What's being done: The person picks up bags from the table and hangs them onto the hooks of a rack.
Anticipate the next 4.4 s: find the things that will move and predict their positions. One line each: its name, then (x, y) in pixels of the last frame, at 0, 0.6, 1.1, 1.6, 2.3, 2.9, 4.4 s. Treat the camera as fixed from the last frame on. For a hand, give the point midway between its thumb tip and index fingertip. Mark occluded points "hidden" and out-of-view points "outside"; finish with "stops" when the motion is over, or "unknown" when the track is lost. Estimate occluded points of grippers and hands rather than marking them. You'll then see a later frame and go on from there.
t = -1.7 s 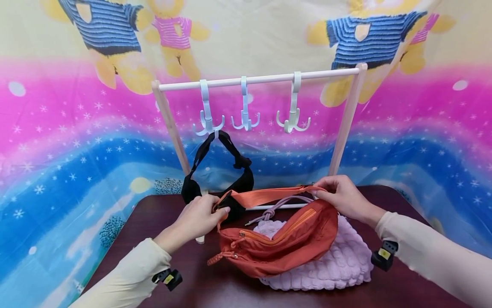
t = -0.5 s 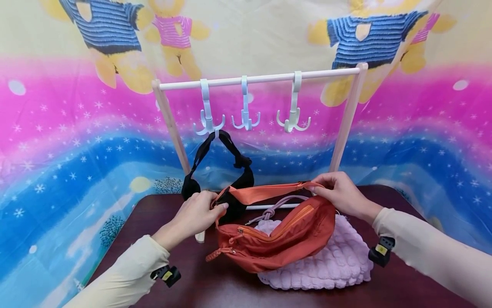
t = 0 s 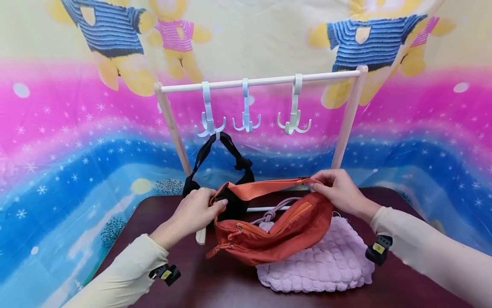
orange waist bag: (275, 234) (272, 229) (269, 225) (267, 223) (263, 219) (261, 214) (256, 198)
left hand: (225, 207) (224, 200) (223, 195) (222, 192) (217, 183) (209, 177) (197, 156)
right hand: (311, 184) (307, 175) (305, 172) (303, 169) (301, 161) (301, 150) (294, 123)

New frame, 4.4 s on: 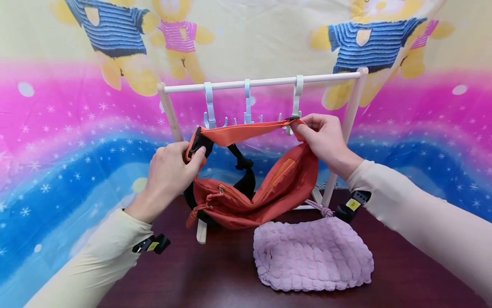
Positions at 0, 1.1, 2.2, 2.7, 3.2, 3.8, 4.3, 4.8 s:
orange waist bag: (257, 198) (253, 187) (249, 191) (247, 195) (247, 197) stops
left hand: (199, 156) (198, 142) (199, 147) (199, 152) (199, 154) (201, 155) (201, 156) (203, 161)
right hand: (295, 123) (289, 109) (285, 120) (284, 126) (284, 128) (284, 130) (284, 132) (283, 136)

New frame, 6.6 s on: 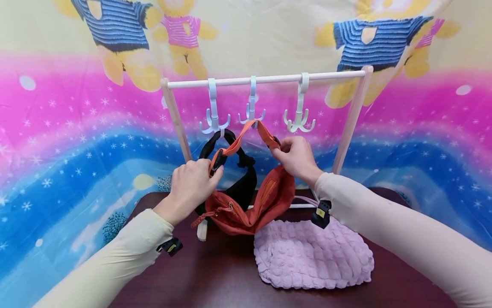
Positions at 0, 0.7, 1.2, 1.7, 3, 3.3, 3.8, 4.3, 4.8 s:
orange waist bag: (251, 205) (251, 207) (251, 207) (254, 205) (258, 202) (258, 201) (260, 197) (260, 194) (261, 185)
left hand: (218, 173) (223, 176) (225, 178) (228, 179) (231, 183) (231, 184) (230, 185) (229, 187) (231, 192)
right hand: (275, 151) (270, 156) (267, 157) (267, 158) (269, 159) (269, 159) (271, 159) (276, 159) (283, 161)

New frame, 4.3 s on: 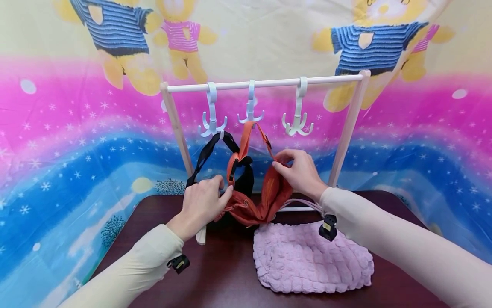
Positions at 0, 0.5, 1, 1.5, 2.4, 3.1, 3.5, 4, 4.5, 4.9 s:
left hand: (229, 190) (230, 195) (236, 201) (241, 204) (258, 209) (263, 218) (266, 220) (274, 222) (277, 230) (280, 238)
right hand: (275, 162) (282, 164) (284, 173) (288, 180) (295, 196) (302, 200) (306, 204) (315, 205) (322, 211) (327, 213)

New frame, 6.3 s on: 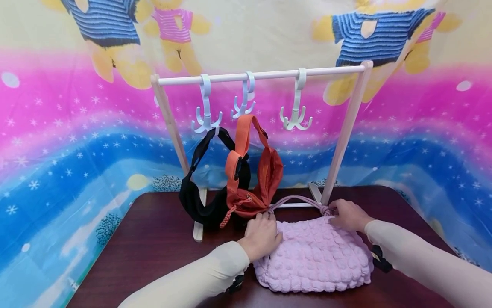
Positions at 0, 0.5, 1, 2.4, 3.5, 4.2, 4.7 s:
pink quilted handbag: (312, 254) (313, 264) (310, 270) (308, 274) stops
left hand: (278, 224) (277, 228) (274, 230) (267, 233) stops
right hand: (332, 217) (332, 218) (329, 221) (329, 235) stops

